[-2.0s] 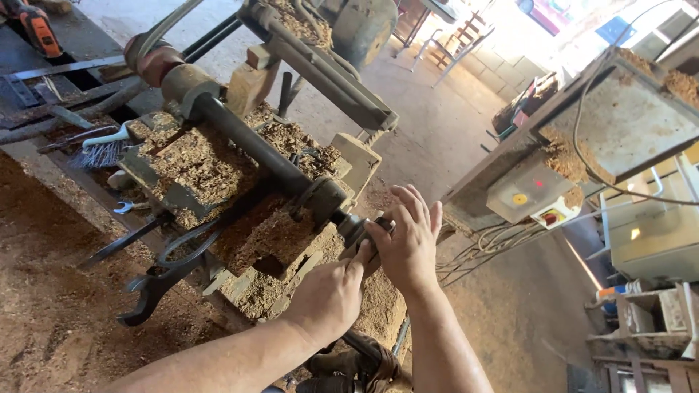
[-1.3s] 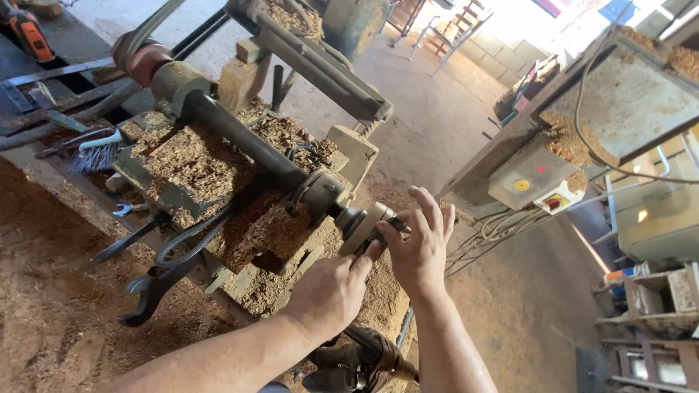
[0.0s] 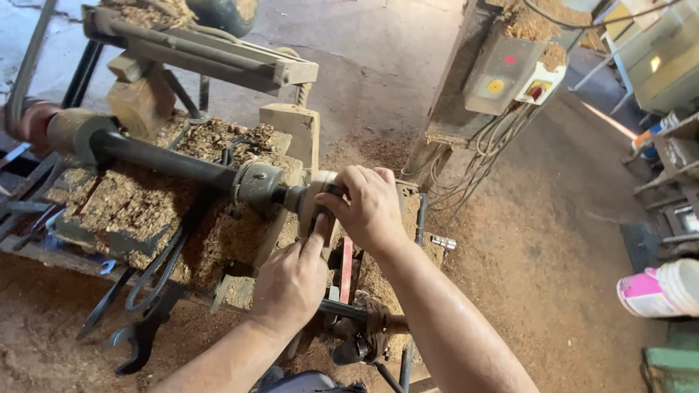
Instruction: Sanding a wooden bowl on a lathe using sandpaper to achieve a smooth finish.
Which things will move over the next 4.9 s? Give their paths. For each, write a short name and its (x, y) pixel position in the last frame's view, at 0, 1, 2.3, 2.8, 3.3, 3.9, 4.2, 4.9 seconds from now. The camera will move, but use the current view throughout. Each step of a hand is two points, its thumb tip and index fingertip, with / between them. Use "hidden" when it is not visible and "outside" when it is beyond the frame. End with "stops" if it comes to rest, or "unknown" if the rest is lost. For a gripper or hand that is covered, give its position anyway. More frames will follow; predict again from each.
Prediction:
folded gray sandpaper: (327, 207) (311, 203) (343, 234) (344, 235) (344, 235) (345, 235) (344, 234) (334, 232)
left hand: (319, 252)/(323, 228) (305, 250)/(310, 237) (334, 255)/(330, 256) (339, 257)/(335, 256) (341, 255)/(337, 256) (340, 255)/(336, 255) (338, 255)/(334, 252) (324, 255)/(324, 251)
right hand: (319, 199)/(344, 193) (306, 199)/(328, 187) (343, 233)/(350, 224) (342, 235)/(347, 227) (341, 234)/(344, 225) (343, 234)/(346, 227) (343, 232)/(347, 225) (345, 228)/(354, 215)

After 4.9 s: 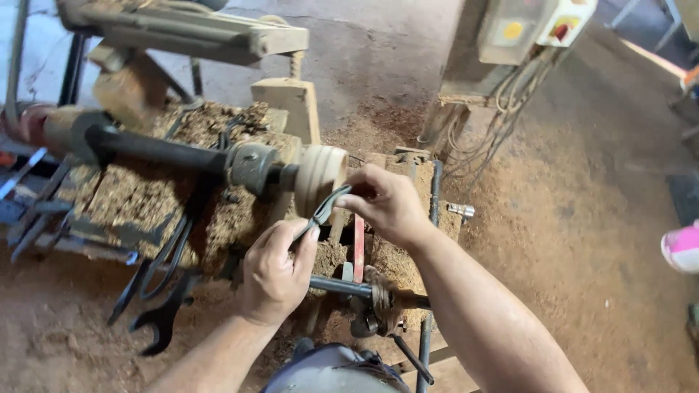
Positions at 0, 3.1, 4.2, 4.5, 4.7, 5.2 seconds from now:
folded gray sandpaper: (325, 207) (116, 234) hidden hidden hidden hidden
gray-brown lump of wax: hidden hidden (275, 302) (320, 326) (318, 303) (309, 261)
left hand: (315, 232)/(315, 227) (111, 242)/(114, 243) (238, 332)/(252, 297) (302, 361)/(315, 316) (297, 337)/(298, 292) (290, 290)/(290, 268)
right hand: (338, 202)/(347, 188) (346, 298)/(372, 278) (279, 385)/(281, 323) (298, 389)/(304, 318) (304, 358)/(314, 294) (309, 299)/(313, 260)

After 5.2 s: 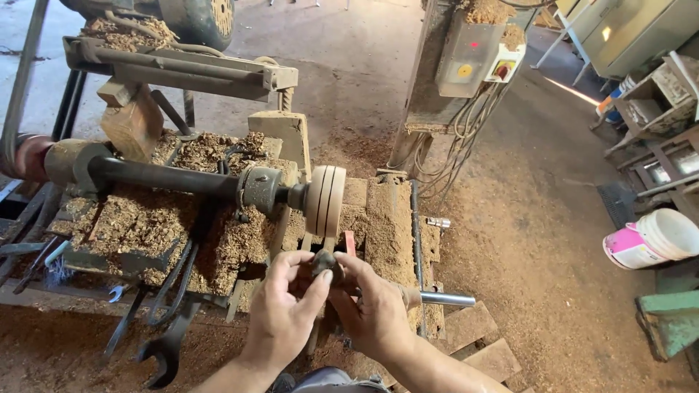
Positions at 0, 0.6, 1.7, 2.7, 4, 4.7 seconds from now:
gray-brown lump of wax: (324, 264) (325, 231) (332, 224) (315, 215) (308, 221) (325, 216)
left hand: (326, 278)/(319, 262) (325, 255)/(312, 229) (340, 235)/(328, 217) (311, 229)/(307, 210) (302, 229)/(302, 213) (330, 228)/(326, 217)
right hand: (335, 291)/(337, 255) (335, 263)/(329, 226) (348, 246)/(338, 210) (336, 239)/(316, 203) (342, 239)/(312, 203) (339, 241)/(330, 211)

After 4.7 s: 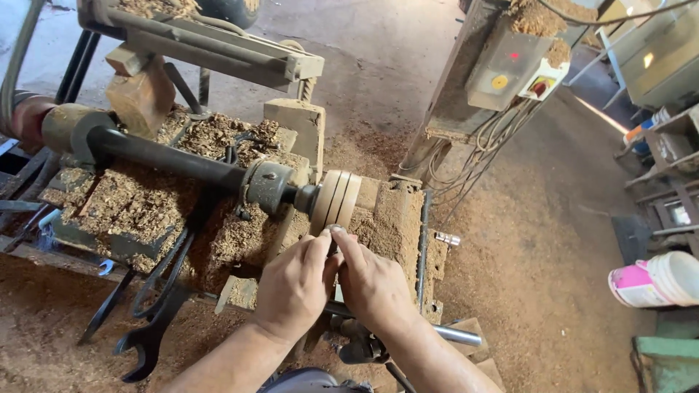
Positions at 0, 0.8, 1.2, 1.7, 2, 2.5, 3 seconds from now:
gray-brown lump of wax: (332, 235) (312, 230) (316, 239) (349, 246) (362, 242) stops
left hand: (336, 250)/(333, 237) (295, 244)/(300, 224) (316, 251)/(313, 233) (340, 267)/(345, 249) (353, 272)/(352, 253) (357, 273)/(358, 256) (356, 276)/(357, 258)
right hand: (344, 261)/(338, 229) (330, 252)/(312, 218) (340, 261)/(325, 223) (351, 271)/(350, 235) (357, 253)/(360, 231) (367, 247)/(357, 231) (363, 252)/(359, 231)

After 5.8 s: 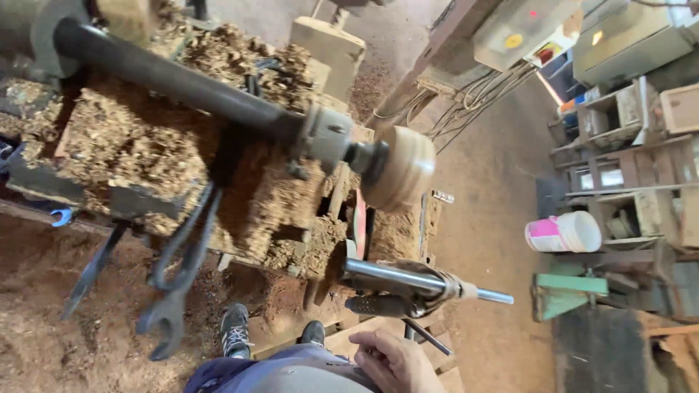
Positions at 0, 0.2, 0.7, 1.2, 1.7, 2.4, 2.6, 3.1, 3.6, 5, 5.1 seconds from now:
brown polishing rag: (437, 288) (437, 288) (448, 300) (456, 317) outside (446, 192) (436, 179) (427, 187) (431, 188) (413, 186) (413, 186)
left hand: (192, 374)/(184, 375) (285, 366)/(281, 363) (501, 368)/(471, 321) outside/(447, 388) outside (443, 261)/(459, 229) (448, 246)/(437, 230) (431, 240)/(429, 229) (425, 241)/(430, 227) (415, 234)/(420, 191) (413, 234)/(418, 190)
right hand: (358, 355)/(353, 340) (404, 354)/(397, 345) (466, 340)/(458, 307) outside outside (460, 207)/(466, 192) (441, 190)/(453, 184) (438, 189)/(451, 192) (441, 192)/(454, 193) (419, 181)/(435, 192) (418, 180)/(435, 192)

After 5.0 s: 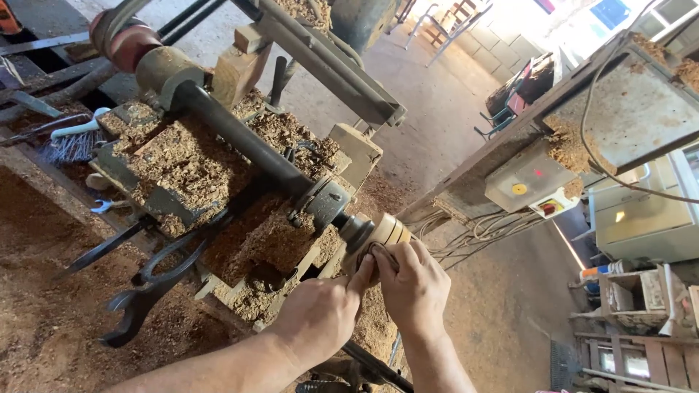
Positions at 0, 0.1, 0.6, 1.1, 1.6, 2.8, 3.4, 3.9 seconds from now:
brown polishing rag: (378, 259) (378, 259) (371, 255) (373, 255) (385, 259) (399, 269) stops
left hand: (360, 290)/(375, 256) (358, 289)/(374, 254) (357, 286)/(371, 252) (354, 288)/(368, 248) (355, 292)/(377, 251) (363, 305)/(385, 275) stops
right hand: (379, 250)/(390, 263) (379, 248)/(389, 263) (373, 249)/(385, 260) (375, 247)/(384, 260) (384, 253)/(392, 260) (400, 269)/(411, 274) (398, 271)/(411, 278) (397, 270)/(410, 280)

